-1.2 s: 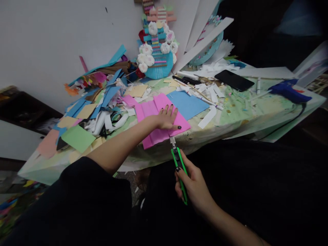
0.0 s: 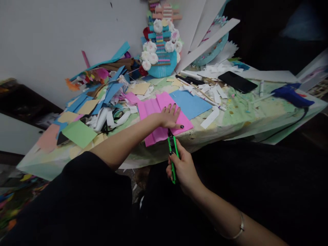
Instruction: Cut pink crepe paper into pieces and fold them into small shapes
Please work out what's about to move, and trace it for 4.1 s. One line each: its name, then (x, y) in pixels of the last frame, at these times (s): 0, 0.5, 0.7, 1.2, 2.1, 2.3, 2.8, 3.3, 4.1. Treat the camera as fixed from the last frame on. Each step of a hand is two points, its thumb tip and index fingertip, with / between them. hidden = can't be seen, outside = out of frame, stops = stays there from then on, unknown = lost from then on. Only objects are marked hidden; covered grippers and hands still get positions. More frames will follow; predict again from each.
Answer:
right hand: (170, 154)/(172, 137) (174, 155)/(176, 145) (172, 154)/(175, 144) (167, 152)/(172, 150) (164, 156)/(171, 155) (168, 157)/(173, 152) (167, 156)/(171, 154) (167, 157)/(172, 155) (165, 158)/(169, 156)

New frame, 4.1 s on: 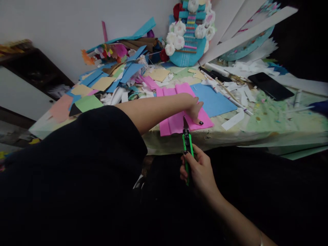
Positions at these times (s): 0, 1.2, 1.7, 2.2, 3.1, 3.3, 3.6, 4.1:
pink crepe paper sheet: (181, 113) (182, 114) (185, 118) (182, 116) stops
green utility knife: (188, 149) hidden hidden (291, 129) (230, 104) (231, 105) (233, 103) (231, 101)
left hand: (202, 128)/(202, 104) (189, 113)/(202, 109) (193, 109)/(194, 103) (187, 98)/(183, 95) (187, 100)/(188, 96) (187, 99)/(187, 97) (184, 96)/(184, 98) (185, 94)/(183, 96)

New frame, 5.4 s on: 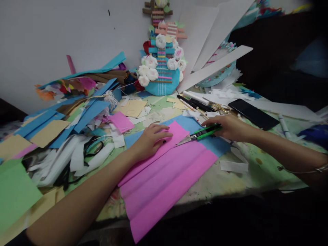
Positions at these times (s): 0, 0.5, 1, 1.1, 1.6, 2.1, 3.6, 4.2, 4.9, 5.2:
green utility knife: (200, 135) (200, 133) (199, 134) (198, 133) (198, 133) (198, 132) (194, 138) stops
left hand: (164, 140)/(173, 137) (167, 145)/(174, 139) (164, 147)/(175, 137) (164, 146)/(175, 137) (162, 140)/(175, 135) (164, 143)/(175, 138) (163, 145)/(173, 134) (162, 140)/(174, 136) stops
right hand: (216, 132)/(203, 128) (215, 131)/(202, 131) (219, 131)/(203, 132) (215, 132)/(200, 132) (211, 132)/(195, 130) (207, 132)/(193, 130) (201, 136)/(188, 134) (200, 135)/(187, 134) (203, 136)/(189, 135) (204, 137)/(190, 136)

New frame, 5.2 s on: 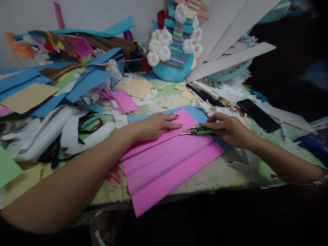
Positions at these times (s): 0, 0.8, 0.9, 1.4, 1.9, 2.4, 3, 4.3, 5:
green utility knife: (201, 131) (201, 132) (200, 131) (200, 133) (199, 134) (199, 136) (223, 123) (245, 132) (245, 132)
left hand: (170, 127)/(182, 127) (169, 127)/(182, 126) (169, 127)/(182, 126) (170, 127)/(182, 126) (170, 127)/(182, 126) (170, 127)/(182, 126) (162, 124)/(178, 111) (172, 140)/(166, 115) (175, 133)/(167, 116)
right hand: (215, 130)/(199, 127) (215, 130)/(200, 127) (213, 130)/(198, 128) (213, 132)/(198, 128) (211, 133)/(196, 128) (213, 135)/(198, 131) (236, 130)/(230, 117) (196, 129)/(193, 117) (202, 128)/(195, 116)

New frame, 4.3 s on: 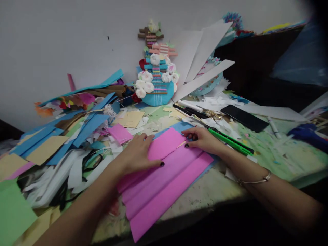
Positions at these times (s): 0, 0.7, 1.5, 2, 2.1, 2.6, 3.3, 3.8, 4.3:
left hand: (163, 161)/(156, 139) (166, 154)/(156, 139) (168, 150)/(156, 138) (164, 154)/(156, 141) (164, 154)/(155, 141) (166, 152)/(156, 139) (167, 151)/(157, 136) (168, 151)/(158, 137) (160, 161)/(160, 139)
right hand: (185, 145)/(181, 134) (191, 142)/(182, 133) (190, 144)/(181, 131) (192, 137)/(182, 129) (191, 136)/(182, 130) (191, 137)/(181, 134) (192, 137)/(182, 132) (189, 136)/(181, 129) (189, 136)/(183, 129)

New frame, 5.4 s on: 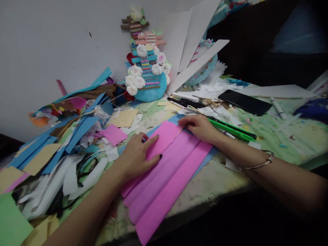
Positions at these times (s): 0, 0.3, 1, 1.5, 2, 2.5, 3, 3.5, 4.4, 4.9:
green utility knife: (228, 128) (228, 128) (228, 128) (222, 124) (214, 116) (202, 131) (190, 136) (187, 136) (180, 138) (192, 133)
left hand: (160, 154)/(159, 136) (158, 155)/(160, 138) (154, 151)/(158, 136) (160, 155)/(158, 138) (158, 148)/(158, 138) (156, 147)/(158, 137) (155, 146)/(158, 138) (154, 148)/(158, 137) (157, 148)/(158, 137) (157, 149)/(158, 137)
right hand: (190, 128)/(177, 125) (188, 129)/(177, 131) (185, 130)/(177, 134) (223, 128)/(226, 122) (230, 122)/(226, 118) (220, 129)/(209, 126) (207, 132)/(196, 131) (204, 131)/(193, 129) (194, 133)/(185, 132) (208, 128)/(198, 127)

